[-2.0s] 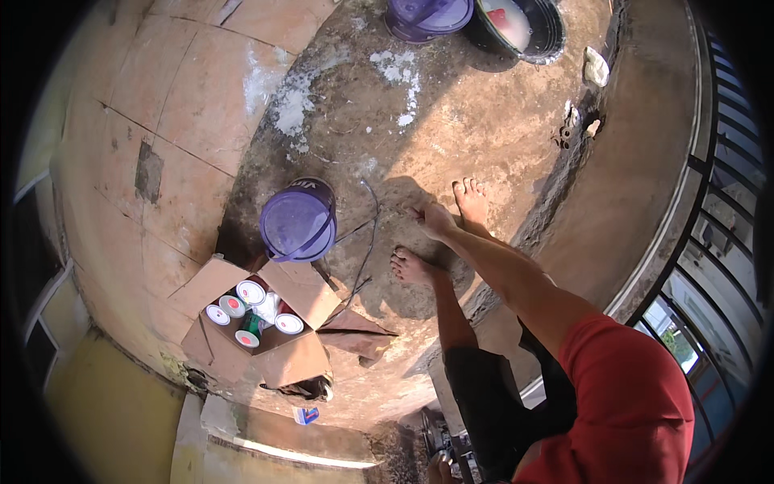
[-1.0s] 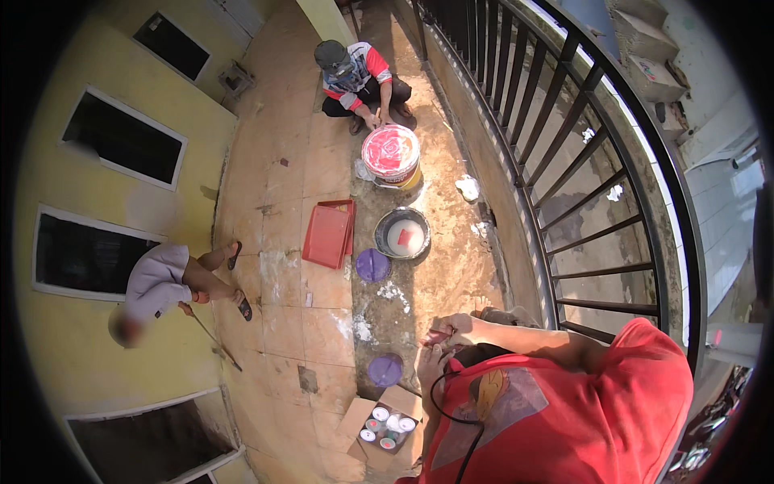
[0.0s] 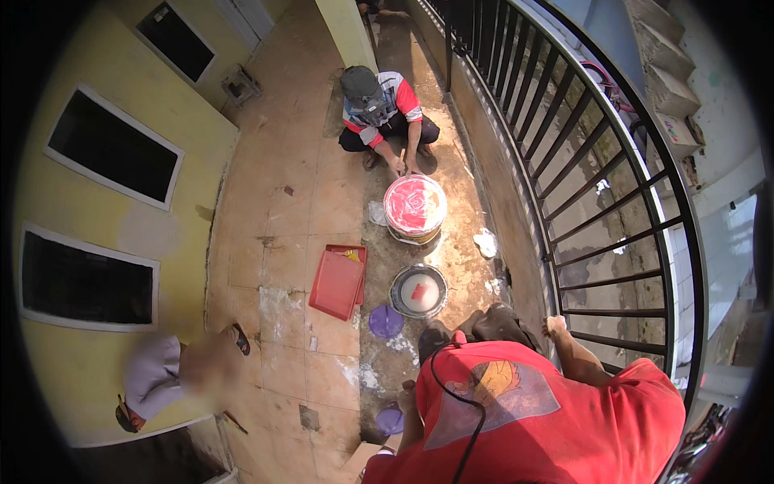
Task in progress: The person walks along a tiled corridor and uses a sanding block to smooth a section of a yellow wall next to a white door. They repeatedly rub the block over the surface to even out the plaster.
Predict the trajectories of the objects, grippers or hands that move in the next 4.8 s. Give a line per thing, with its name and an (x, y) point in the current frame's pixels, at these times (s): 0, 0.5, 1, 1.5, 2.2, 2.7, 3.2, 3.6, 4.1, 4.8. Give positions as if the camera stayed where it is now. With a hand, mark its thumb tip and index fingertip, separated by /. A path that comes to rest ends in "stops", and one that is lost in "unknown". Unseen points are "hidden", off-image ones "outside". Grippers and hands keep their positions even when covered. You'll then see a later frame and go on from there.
reddish-brown sandpaper piece: (396, 397) (379, 382) (445, 375) (456, 360) (438, 343) (434, 332) (398, 393) (421, 476) (495, 450) outside
small whitish scrap: (481, 292) (471, 236) (460, 189) (461, 199) (452, 194) (446, 190) (443, 245) (437, 305) (425, 394) (497, 469)
left hand: (416, 386)/(406, 391) (373, 375)/(369, 379) (429, 371)/(431, 374) (453, 356)/(455, 363) (438, 344)/(437, 344) (435, 332)/(435, 332) (398, 387)/(401, 389) (418, 477)/(421, 478) (496, 452)/(499, 450) (493, 473)/(493, 470)
right hand: (543, 320)/(541, 320) (518, 281)/(521, 285) (457, 188)/(461, 191) (456, 200)/(460, 201) (433, 185)/(434, 191) (443, 183)/(441, 192) (492, 216)/(499, 219) (433, 214)/(441, 212) (423, 403)/(423, 402) outside

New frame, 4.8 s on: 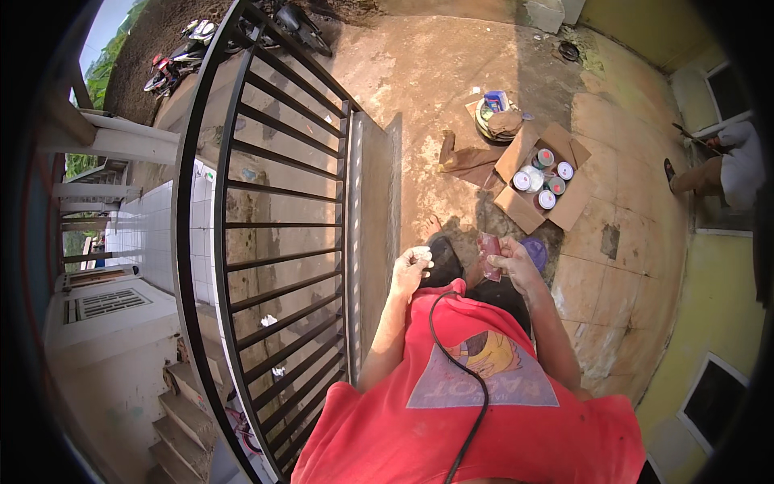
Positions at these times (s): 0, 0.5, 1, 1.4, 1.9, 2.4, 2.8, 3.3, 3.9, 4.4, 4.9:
reddish-brown sandpaper piece: (489, 255) (481, 181) (474, 136) (445, 95) (385, 159) (410, 277) (406, 339) (475, 376) (478, 363) (516, 423) (540, 462)
small whitish scrap: (423, 257) (381, 207) (348, 170) (408, 284) hidden hidden hidden hidden hidden hidden hidden
left hand: (429, 254)/(428, 251) (369, 280)/(371, 283) (352, 169)/(353, 168) (409, 277)/(412, 276) (539, 240)/(541, 233) (517, 336)/(515, 334) (563, 241)/(561, 237) (531, 238)/(527, 234) (623, 296)/(620, 290) (630, 339)/(626, 336) (631, 385)/(628, 380)
right hand: (488, 258)/(490, 246) (485, 183)/(486, 168) (471, 130)/(467, 127) (443, 95)/(436, 97) (377, 160)/(373, 161) (408, 287)/(405, 287) (409, 348)/(410, 348) (478, 380)/(477, 379) (481, 367)/(480, 361) (530, 393)/(527, 387) (542, 462)/(540, 461)

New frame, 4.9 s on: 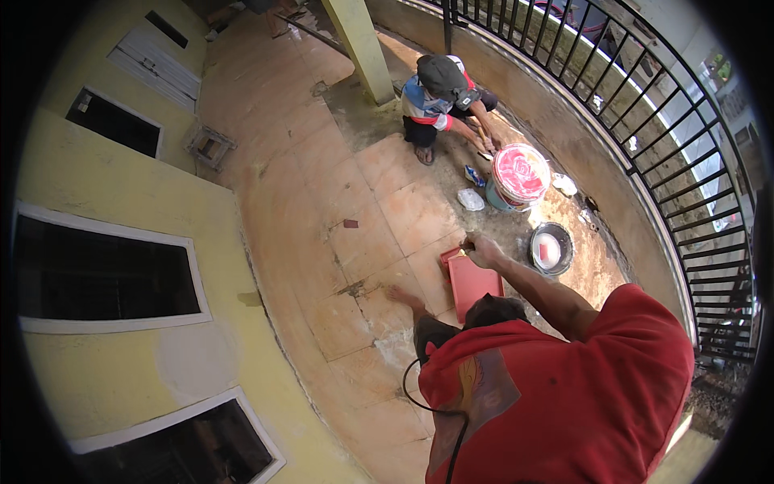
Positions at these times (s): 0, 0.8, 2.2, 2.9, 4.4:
reddish-brown sandpaper piece: (466, 246) (446, 233) hidden (270, 47) hidden
left hand: (409, 390)/(409, 386) (282, 255)/(284, 255) (238, 128)/(240, 130) (228, 119)/(232, 121) (195, 46)/(192, 49)
right hand: (467, 249)/(464, 245) (438, 239)/(442, 243) (323, 109)/(327, 113) (268, 45)/(270, 45) (253, 28)/(255, 29)

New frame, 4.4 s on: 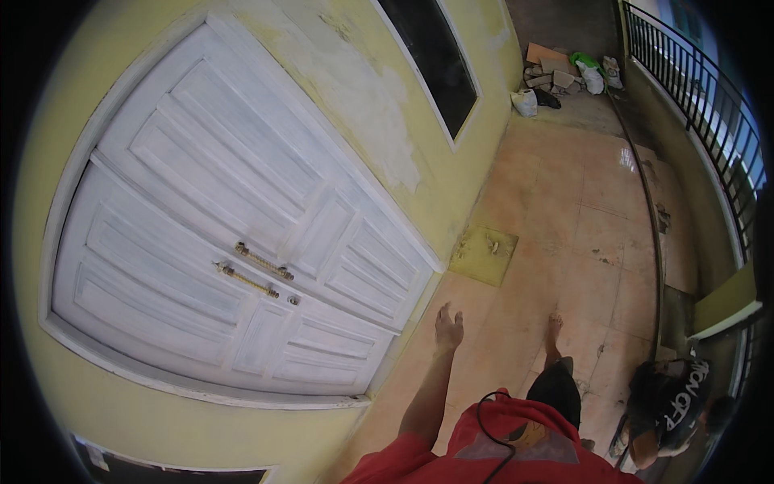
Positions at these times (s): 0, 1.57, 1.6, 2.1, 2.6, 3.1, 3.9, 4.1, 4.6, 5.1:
reddish-brown sandpaper piece: hidden (422, 80) (422, 82) (411, 92) (357, 115) (375, 117) (371, 112) (331, 117) (375, 111) (330, 97)
left hand: (460, 313)/(447, 301) (435, 74)/(418, 88) (435, 73)/(418, 89) (417, 88)/(407, 95) (367, 103)/(354, 114) (384, 110)/(369, 115) (379, 105)/(364, 111) (357, 104)/(339, 111) (384, 107)/(369, 110) (346, 90)/(326, 94)
right hand: (583, 439)/(585, 438) (420, 78)/(414, 78) (420, 79)/(414, 79) (413, 90)/(405, 91) (398, 69)/(387, 67) (370, 86)/(354, 83) (363, 78)/(347, 75) (381, 88)/(365, 89) (367, 78)/(353, 76) (370, 73)/(356, 71)

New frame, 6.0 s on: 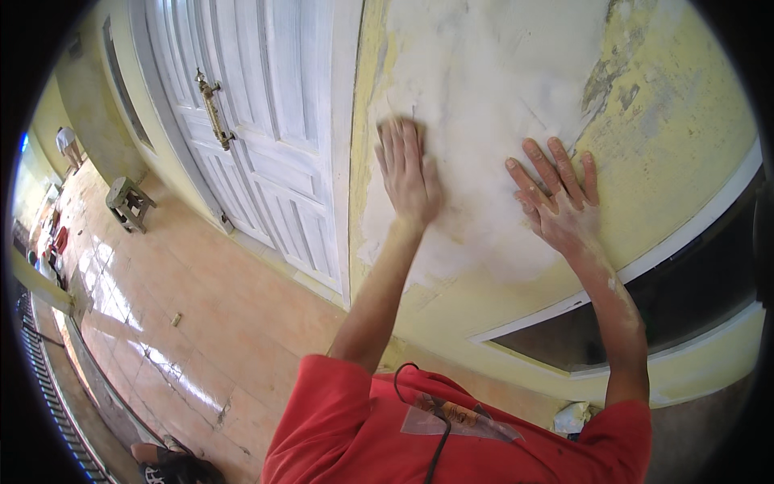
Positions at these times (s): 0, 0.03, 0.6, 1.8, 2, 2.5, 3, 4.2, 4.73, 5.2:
reddish-brown sandpaper piece: (400, 132) (407, 151) outside (436, 12) (435, 32) (432, 81) (411, 49) (370, 139) (386, 217) (370, 213)
left hand: (426, 153)/(401, 119) (426, 151)/(401, 117) (428, 27)/outside (464, 52)/(441, 5) outside (462, 100)/(432, 54) (442, 78)/(406, 39) (398, 158)/(369, 130) (406, 222)/(382, 203) unknown

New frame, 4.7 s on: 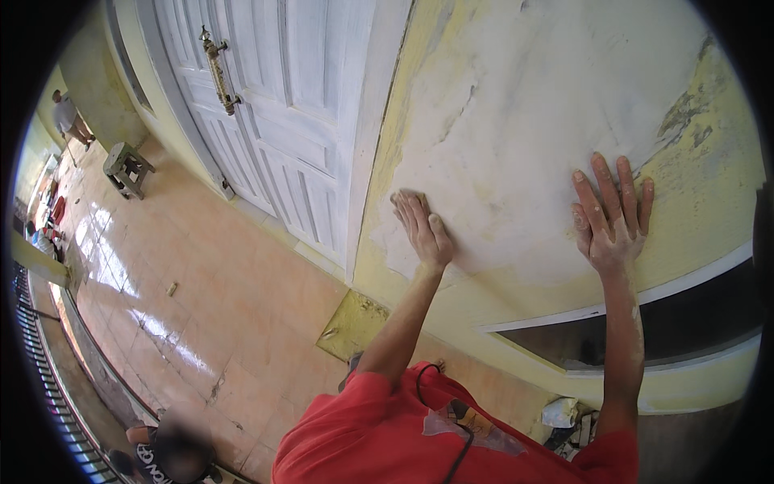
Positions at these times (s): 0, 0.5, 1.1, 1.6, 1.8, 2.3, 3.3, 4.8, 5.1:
reddish-brown sandpaper piece: (409, 201) (390, 194) (369, 188) (409, 220) (401, 220) (390, 211) (380, 232) (373, 237) (361, 235)
right hand: (581, 201)/(577, 172) (581, 199)/(578, 170) (581, 198)/(578, 170) (589, 206)/(587, 178) (584, 199)/(583, 170) (592, 205)/(591, 179) (589, 207)/(591, 184) (593, 199)/(593, 178) (592, 199)/(593, 177)

